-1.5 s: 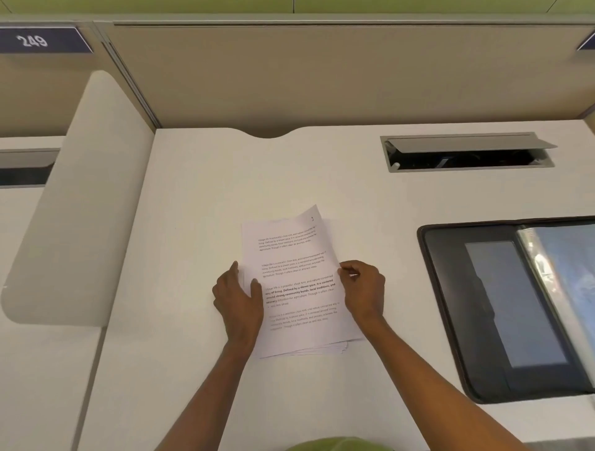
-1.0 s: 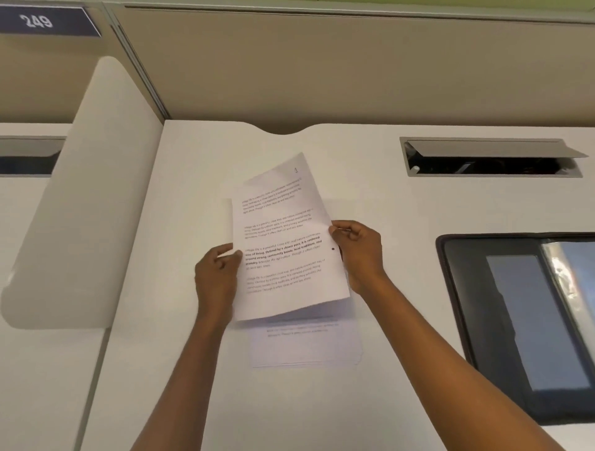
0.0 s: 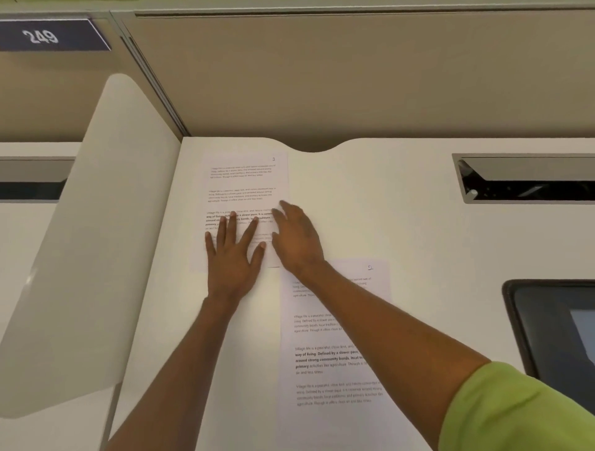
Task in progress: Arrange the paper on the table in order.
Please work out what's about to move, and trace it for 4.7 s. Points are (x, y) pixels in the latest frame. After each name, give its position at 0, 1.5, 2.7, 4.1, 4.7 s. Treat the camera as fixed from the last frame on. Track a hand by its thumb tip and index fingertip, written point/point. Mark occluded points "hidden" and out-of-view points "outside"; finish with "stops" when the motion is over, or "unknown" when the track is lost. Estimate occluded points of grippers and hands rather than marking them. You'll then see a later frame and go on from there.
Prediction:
printed sheet numbered 1: (242, 206) (230, 202) stops
printed sheet numbered 2: (337, 346) (348, 355) (371, 262) (299, 205) (296, 204)
left hand: (260, 244)/(252, 219) (323, 382)/(296, 348) (287, 261)/(254, 237) (273, 254)/(257, 241) (276, 254)/(261, 235)
right hand: (278, 231)/(278, 207) (407, 387)/(417, 367) (430, 266)/(432, 267) (325, 198)/(331, 199) (325, 210)/(329, 204)

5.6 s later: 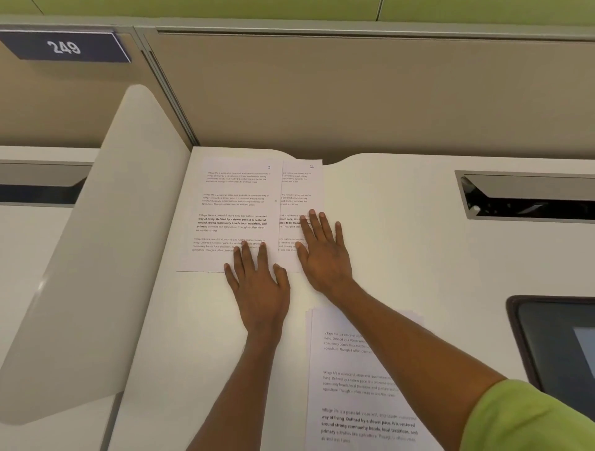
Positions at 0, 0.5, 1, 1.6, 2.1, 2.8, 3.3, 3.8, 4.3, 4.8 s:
printed sheet numbered 3: (366, 403) (366, 403) (366, 403) (381, 422) (440, 346) (395, 248) (360, 223) (368, 213) (339, 217) (338, 212)
left hand: (272, 266)/(257, 245) (295, 299)/(282, 269) (359, 437)/(357, 395) (354, 435)/(349, 393) (329, 303)/(309, 273) (319, 271)/(308, 255) (312, 269)/(316, 270) (306, 269)/(309, 261) (310, 267)/(313, 263) (317, 267)/(314, 260)
right hand: (301, 242)/(306, 217) (398, 311)/(408, 278) (421, 446)/(442, 414) outside (522, 368)/(514, 357) (460, 257)/(454, 248) (414, 226)/(409, 220) (426, 217)/(419, 209) (379, 223)/(374, 217) (369, 226)/(377, 216)

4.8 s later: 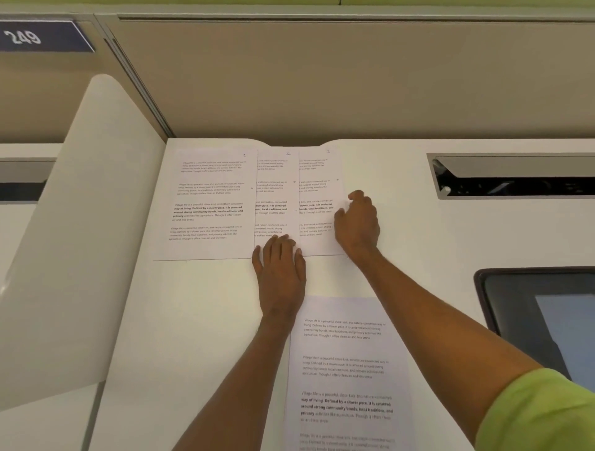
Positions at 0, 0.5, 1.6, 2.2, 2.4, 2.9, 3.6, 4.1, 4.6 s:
printed sheet numbered 4: (346, 392) (346, 392) (359, 400) (457, 298) (456, 265) (426, 229) (414, 215) (401, 208) (368, 200)
left hand: (293, 251)/(291, 244) (294, 266)/(290, 251) (331, 379)/(321, 342) (354, 260)/(334, 236) (356, 259)/(336, 235) (359, 258)/(343, 246) (350, 255)/(343, 249) (342, 252)/(342, 250) (342, 251)/(342, 250)
right hand: (343, 210)/(351, 200) (398, 301)/(412, 276) (421, 413)/(425, 415) (527, 314)/(523, 315) (518, 277)/(517, 277) (480, 235)/(476, 235) (465, 222)/(462, 221) (448, 211)/(446, 211) (403, 200)/(403, 199)

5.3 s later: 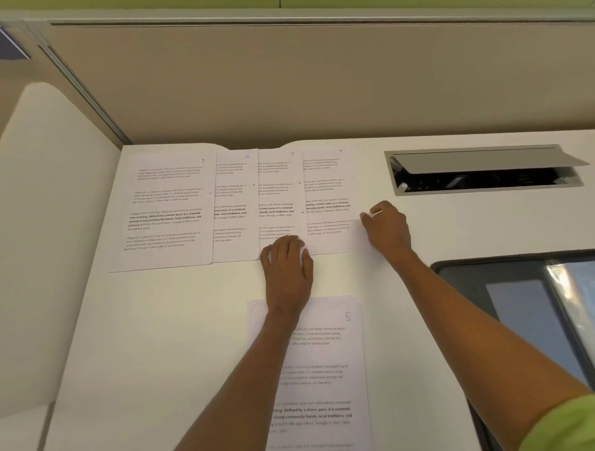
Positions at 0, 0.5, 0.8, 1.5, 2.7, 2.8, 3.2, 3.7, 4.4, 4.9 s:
printed sheet numbered 5: (309, 400) (309, 400) (309, 400) (332, 419) (152, 388) (150, 386) (135, 419) stops
left hand: (299, 252)/(302, 248) (292, 255)/(296, 241) (303, 367)/(302, 334) (283, 400)/(271, 361) (181, 371)/(169, 338) (179, 370)/(166, 336) (184, 370)/(169, 334) (278, 446)/(253, 403) (348, 422)/(319, 380) (264, 404)/(227, 370)
right hand: (364, 214)/(372, 213) (340, 373)/(366, 358) (344, 412)/(364, 387) (377, 403)/(380, 404) (210, 384)/(208, 339) (201, 390)/(203, 348) (221, 385)/(230, 342) (355, 420)/(373, 386) (429, 398)/(441, 393) (466, 399)/(467, 402)

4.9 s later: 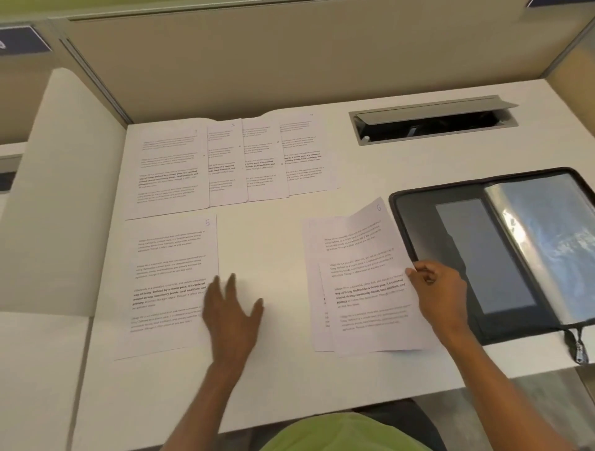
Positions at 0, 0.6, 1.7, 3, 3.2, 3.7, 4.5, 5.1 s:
printed sheet numbered 6: (370, 281) (270, 284) (223, 275) (216, 279) (216, 279) (216, 279) (219, 266) (213, 262)
printed sheet numbered 7: (316, 284) (316, 284) (316, 284) (316, 284) (316, 284) (377, 274) (312, 262) (257, 268)
left hand: (258, 300)/(228, 278) (225, 304)/(185, 288) (210, 305)/(180, 292) (337, 300)/(328, 268) (339, 304)/(332, 275) (343, 300)/(332, 270) (242, 267)/(211, 257) (237, 268)/(212, 258)
right hand: (408, 270)/(410, 273) (318, 265)/(320, 266) (254, 271)/(258, 273) (360, 286)/(378, 260) (377, 291)/(396, 270) (398, 273)/(403, 269) (350, 249)/(351, 247) (293, 260)/(296, 259)

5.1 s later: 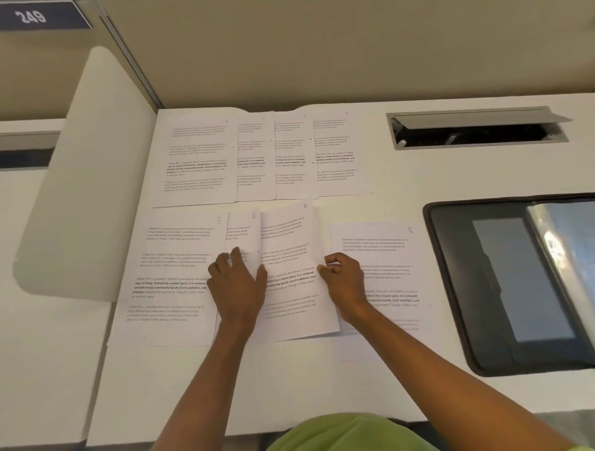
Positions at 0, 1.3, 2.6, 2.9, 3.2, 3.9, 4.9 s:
printed sheet numbered 6: (238, 260) (232, 276) stops
printed sheet numbered 7: (287, 273) (275, 277) (276, 268) stops
printed sheet numbered 8: (382, 287) (382, 289) (348, 270) (344, 268) (340, 266) (336, 270) (336, 270)
printed sheet numbered 9: hidden hidden (395, 250) (389, 257) (391, 264) (387, 271) (392, 266)
left hand: (262, 268)/(236, 255) (362, 318)/(350, 279) (298, 275)/(292, 276) (298, 274)/(293, 276) (301, 274)/(295, 277) (314, 268)/(295, 249) (314, 279)/(301, 256)
right hand: (320, 266)/(323, 265) (411, 300)/(432, 283) (387, 266)/(402, 264) (377, 263)/(391, 260) (382, 259)/(387, 261) (397, 261)/(405, 272) (402, 263)/(416, 249)

